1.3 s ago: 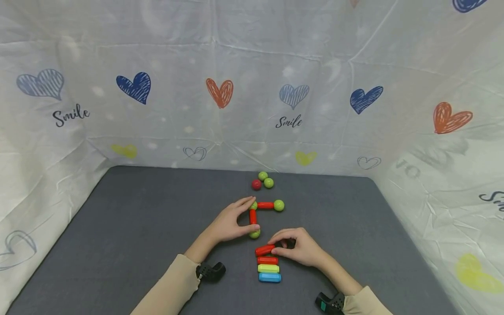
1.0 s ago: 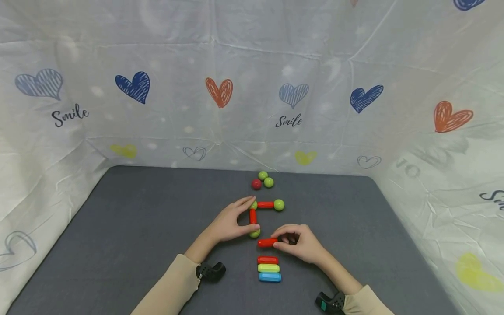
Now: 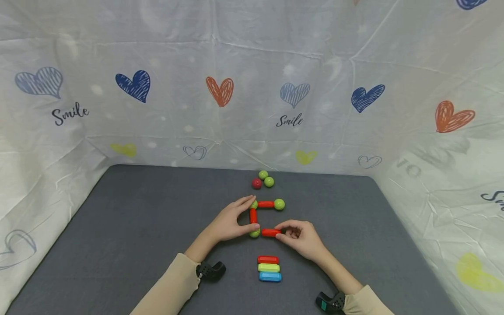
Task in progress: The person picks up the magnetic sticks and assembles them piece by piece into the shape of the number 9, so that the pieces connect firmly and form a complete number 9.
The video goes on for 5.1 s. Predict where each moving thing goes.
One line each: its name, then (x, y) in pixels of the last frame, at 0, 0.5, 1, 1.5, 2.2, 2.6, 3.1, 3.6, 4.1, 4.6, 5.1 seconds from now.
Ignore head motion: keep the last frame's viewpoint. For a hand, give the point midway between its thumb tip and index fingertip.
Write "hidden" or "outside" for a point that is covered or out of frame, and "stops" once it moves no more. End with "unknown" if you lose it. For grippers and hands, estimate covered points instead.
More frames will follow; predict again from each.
right hand: (275, 234) (273, 235) (273, 233) (273, 233) (272, 233) (272, 232) (272, 233) (273, 231) (270, 248) (270, 258) (269, 258)

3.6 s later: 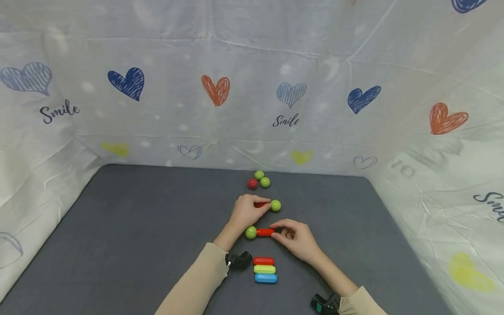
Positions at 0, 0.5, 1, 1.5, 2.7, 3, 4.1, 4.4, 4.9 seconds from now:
red magnetic stick: (264, 262) (264, 262) (264, 262) (265, 258) (288, 217) (288, 215) (285, 216) (280, 218) (278, 218)
right hand: (269, 232) (266, 249) (266, 259) (265, 260) (288, 220) (288, 219) (284, 220) (278, 223) (276, 225)

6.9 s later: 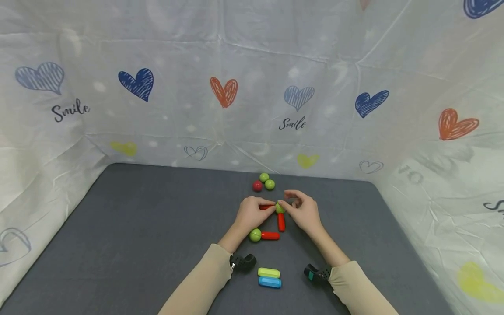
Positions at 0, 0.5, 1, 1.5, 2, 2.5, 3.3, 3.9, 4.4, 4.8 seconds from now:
green magnetic ball: (270, 185) (270, 185) (269, 184) (272, 186) (283, 195) (293, 211) (291, 234) (287, 236) stops
left hand: (274, 206) (274, 205) (274, 205) (274, 206) (274, 206) (274, 206) (274, 205) (274, 205) (274, 205) (268, 196)
right hand: (280, 197) (272, 183) (267, 183) (271, 184) (282, 193) (291, 211) (289, 235) (284, 238) unknown

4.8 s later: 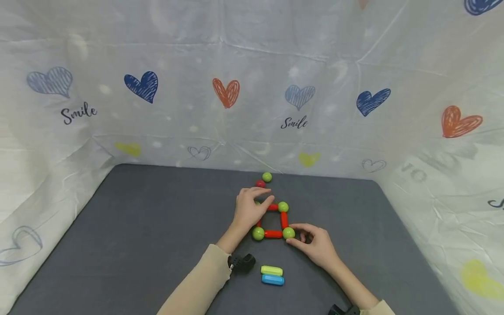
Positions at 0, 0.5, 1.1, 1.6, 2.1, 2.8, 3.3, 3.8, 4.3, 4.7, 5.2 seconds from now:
left hand: (271, 195) (270, 230) (270, 237) (271, 232) (256, 218) (257, 219) (257, 219) (257, 219) (257, 218) (255, 217) (254, 214)
right hand: (285, 235) (286, 236) (285, 235) (285, 236) (285, 238) (286, 211) (281, 208) (280, 207) (280, 209) (279, 219) (279, 217)

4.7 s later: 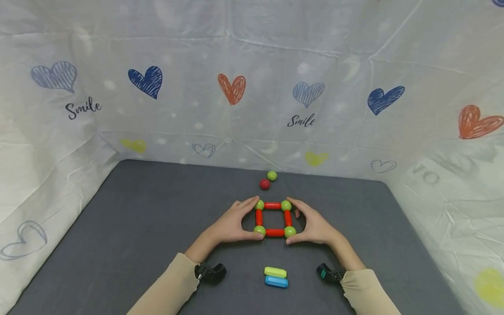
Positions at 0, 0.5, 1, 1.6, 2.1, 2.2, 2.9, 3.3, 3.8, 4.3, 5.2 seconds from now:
yellow-green magnetic stick: (276, 272) (276, 272) (276, 272) (276, 272) (276, 272) (276, 272) (275, 273) (275, 272) (285, 257) (303, 243) (300, 240)
right hand: (284, 219) (283, 218) (284, 217) (291, 204) (289, 243) (286, 253) (279, 273) (279, 275) (290, 261) (307, 249) (302, 247)

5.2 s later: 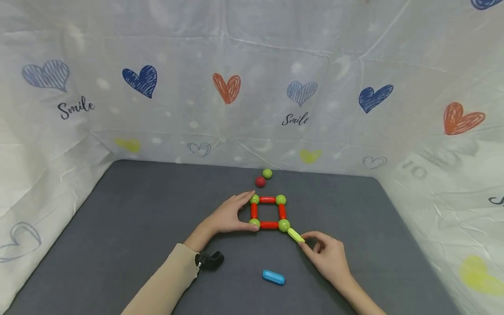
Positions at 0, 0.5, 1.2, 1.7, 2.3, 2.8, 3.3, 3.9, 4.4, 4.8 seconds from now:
yellow-green magnetic stick: (295, 235) (286, 240) stops
right hand: (298, 242) (285, 247) (285, 247) (290, 235) (281, 206) (279, 210) (278, 210) (279, 211) (280, 206) (274, 185)

